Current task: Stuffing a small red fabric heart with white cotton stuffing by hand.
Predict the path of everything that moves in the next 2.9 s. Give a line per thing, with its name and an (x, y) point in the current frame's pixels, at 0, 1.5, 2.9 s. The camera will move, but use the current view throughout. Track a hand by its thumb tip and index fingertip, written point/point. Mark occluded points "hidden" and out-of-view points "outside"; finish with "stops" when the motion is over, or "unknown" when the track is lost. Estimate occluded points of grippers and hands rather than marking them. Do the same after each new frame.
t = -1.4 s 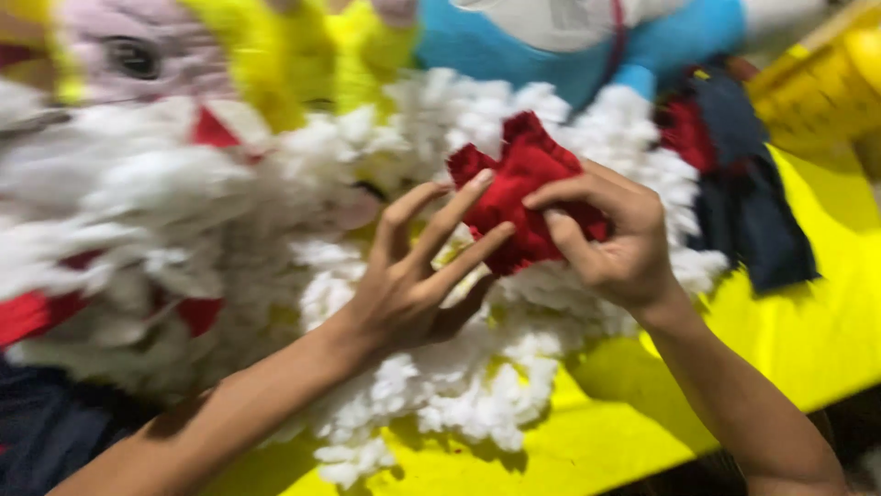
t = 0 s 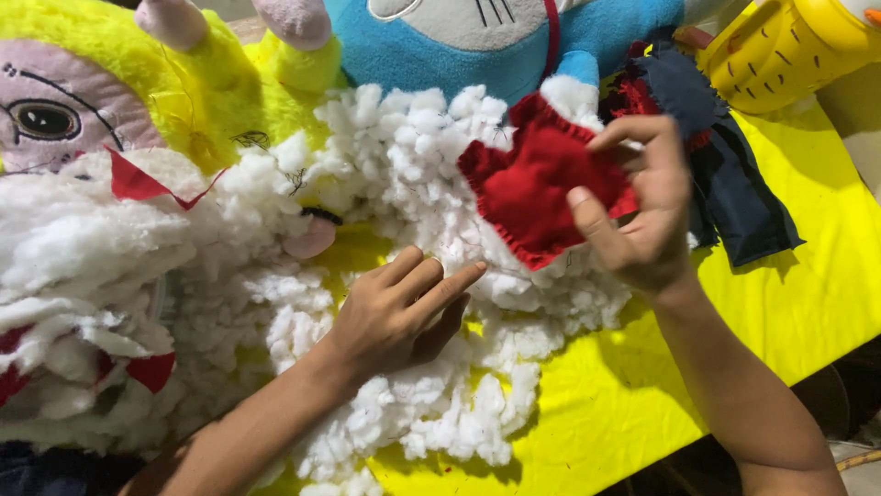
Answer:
small stuffed red fabric heart: (544, 180) (676, 79) (646, 95)
left hand: (459, 289)/(486, 267) (456, 293)/(469, 272) (455, 292)/(472, 273)
right hand: (580, 186)/(594, 151) (674, 82)/(696, 74) (633, 118)/(659, 57)

